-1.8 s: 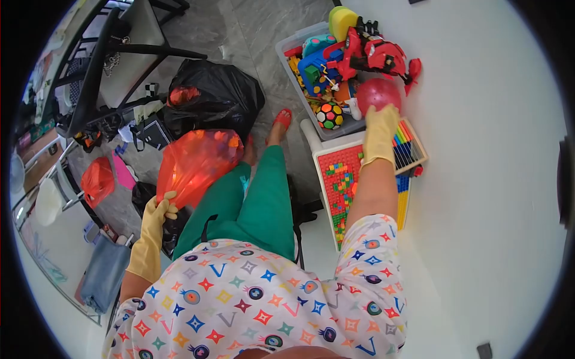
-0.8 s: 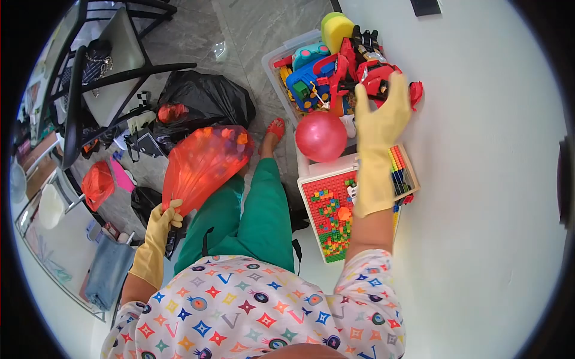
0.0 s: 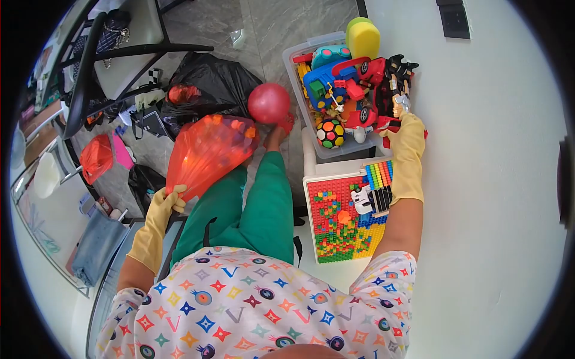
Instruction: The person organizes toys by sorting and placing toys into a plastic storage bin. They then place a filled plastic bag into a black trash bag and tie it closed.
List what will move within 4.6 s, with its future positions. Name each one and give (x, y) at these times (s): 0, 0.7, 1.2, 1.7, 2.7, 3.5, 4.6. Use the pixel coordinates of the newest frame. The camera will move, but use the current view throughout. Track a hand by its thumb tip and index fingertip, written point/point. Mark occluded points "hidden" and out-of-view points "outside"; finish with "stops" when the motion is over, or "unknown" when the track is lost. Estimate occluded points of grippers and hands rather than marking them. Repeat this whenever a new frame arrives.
red plastic bag of toy blocks: (210, 151) (209, 150) (208, 149) (207, 146) (212, 137) (219, 137) (220, 148)
red and black robot car toy: (373, 103) (371, 106) (353, 99) (343, 103) stops
left hand: (176, 192)/(183, 189) (175, 192)/(182, 188) (177, 192)/(184, 189) (177, 191)/(184, 188) (183, 188)/(190, 187) (184, 185)/(191, 186) (185, 179)/(191, 178)
right hand: (388, 134)/(401, 115) (383, 137)/(394, 132) (338, 118)/(351, 118) (332, 117)/(347, 118) (308, 30)/(317, 20) (305, 39)/(319, 35) (261, 161)/(272, 149)

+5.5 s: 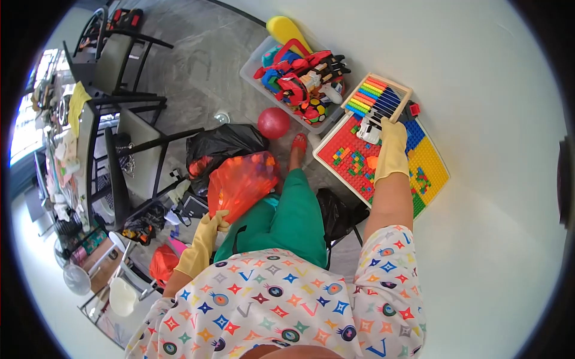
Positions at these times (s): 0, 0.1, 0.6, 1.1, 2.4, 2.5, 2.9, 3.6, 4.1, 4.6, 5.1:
red plastic bag of toy blocks: (242, 182) (241, 184) (242, 179) (246, 174) (253, 170) (252, 169) (249, 174) (244, 176) (237, 176) (237, 171) (252, 165)
wooden abacus: (377, 101) (377, 100) (367, 95) (342, 92) (343, 87) stops
white and dark gray toy truck: (377, 125) (377, 125) (377, 125) (377, 125) (390, 116) (390, 118) (387, 125) (372, 123) (369, 126) (305, 55) (301, 33)
left hand: (219, 213)/(225, 213) (220, 213)/(226, 213) (220, 214)/(226, 213) (219, 209)/(225, 210) (225, 204)/(229, 204) (225, 205)/(229, 205) (223, 207)/(229, 208) (222, 211)/(229, 211) (223, 213)/(229, 213) (223, 211)/(230, 211) (228, 202)/(234, 205)
right hand: (383, 117)/(388, 126) (383, 117)/(386, 125) (372, 110)/(379, 116) (338, 93)/(347, 101) (364, 126)/(373, 132) (367, 126)/(374, 129) (374, 132)/(377, 134) (363, 111)/(373, 131) (368, 111)/(379, 113) (293, 43)/(303, 47) (292, 40)/(306, 39)

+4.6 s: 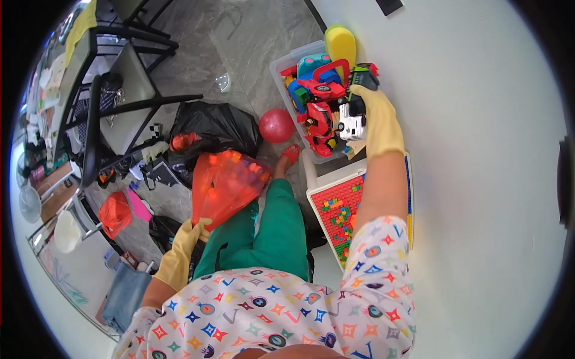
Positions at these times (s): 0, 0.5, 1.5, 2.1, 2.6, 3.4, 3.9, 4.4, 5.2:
red plastic bag of toy blocks: (227, 183) (244, 181) (244, 191) (239, 197) (213, 241) (196, 282) (161, 315) (164, 318) (152, 270)
white and dark gray toy truck: (358, 101) (364, 68) (347, 92) (347, 92) (347, 92) (347, 92) (347, 92) (347, 92) hidden
small orange toy block: hidden hidden (362, 227) (375, 228) (365, 239) stops
left hand: (201, 223)/(208, 222) (210, 217)/(213, 219) (201, 215)/(204, 214) (201, 221)/(205, 221) (194, 270)/(204, 265) (129, 267)/(133, 265) (184, 331)/(171, 312) (180, 304)/(195, 292) (186, 286)/(179, 266)
right hand: (354, 83)/(359, 88) (350, 70)/(364, 76) (361, 223)/(367, 227) (376, 218)/(388, 220) (227, 263)/(228, 242) (278, 290)/(271, 285) (193, 336)/(182, 331) (147, 342)/(127, 332) (170, 290)/(171, 291)

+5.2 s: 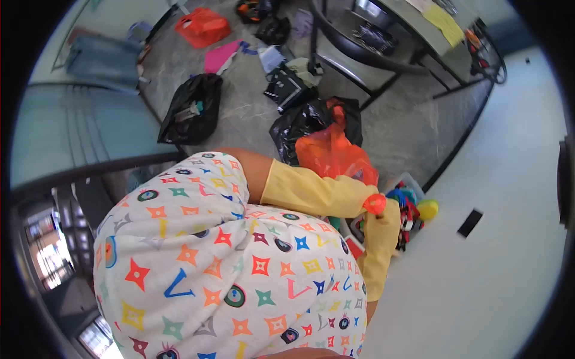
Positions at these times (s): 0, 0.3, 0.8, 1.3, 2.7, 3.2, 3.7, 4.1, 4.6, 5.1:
red plastic bag of toy blocks: (337, 160) (319, 164) (328, 203) (321, 193) (344, 181) (391, 229) (398, 234) (415, 236) (398, 274) (370, 307)
left hand: (365, 211)/(374, 199) (361, 205)/(367, 190) (364, 201)/(360, 202) (377, 197)/(373, 209) (384, 158)/(434, 164) (436, 175)/(483, 188) (432, 168)/(469, 174) (439, 180)/(448, 178) (426, 215)/(413, 203) (416, 280)/(408, 269)
right hand: (370, 203)/(373, 205) (366, 204)/(366, 202) (359, 199)/(361, 200) (345, 206)/(344, 214) (409, 164)/(401, 149) (439, 215)/(458, 159) (448, 203)/(456, 202) (449, 249)/(453, 253) (404, 300)/(404, 298) (359, 330)/(360, 329)

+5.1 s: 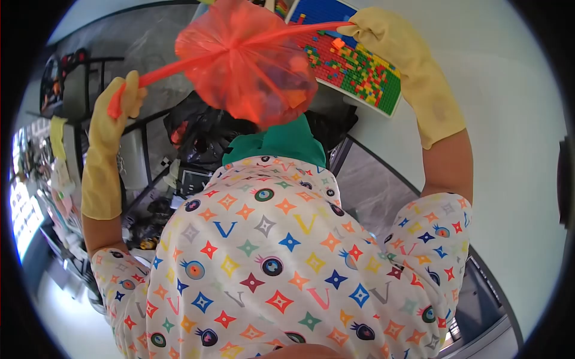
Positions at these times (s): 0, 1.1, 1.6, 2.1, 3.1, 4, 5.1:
red plastic bag of toy blocks: (249, 63) (258, 48) (270, 42) (272, 47) (278, 54) (281, 49) (225, 21)
left hand: (128, 75)/(139, 90) (276, 62)/(278, 68) (280, 50)/(296, 51) (285, 61)/(291, 57) (251, 68)/(243, 69) (181, 120)/(186, 117) (178, 154)/(182, 155)
right hand: (355, 23)/(354, 19) (286, 38)/(280, 10) (278, 83)/(278, 79) (293, 39)/(282, 35) (321, 54)/(322, 56) (296, 47)/(289, 33) (227, 2)/outside

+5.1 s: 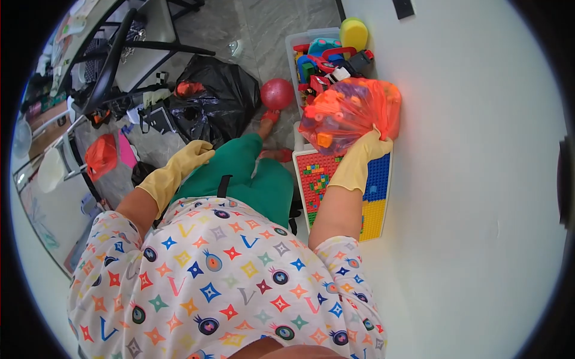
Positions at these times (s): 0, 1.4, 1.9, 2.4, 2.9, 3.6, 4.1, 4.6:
pink rubber ball: (277, 94) (277, 94) (277, 94) (269, 91) (262, 88) (290, 40) (291, 39) (282, 38)
left hand: (212, 154)/(210, 148) (194, 210)/(191, 203) (194, 210)/(190, 207) (199, 199)/(196, 200) (201, 207)/(199, 205) (202, 202)/(202, 202) (197, 160)/(193, 158) (199, 120)/(190, 116)
right hand: (373, 123)/(380, 128) (258, 158)/(271, 125) (256, 124)/(263, 92) (266, 104)/(266, 79) (260, 95)/(264, 70) (290, 50)/(277, 21) (286, 41)/(278, 20) (273, 47)/(269, 18)

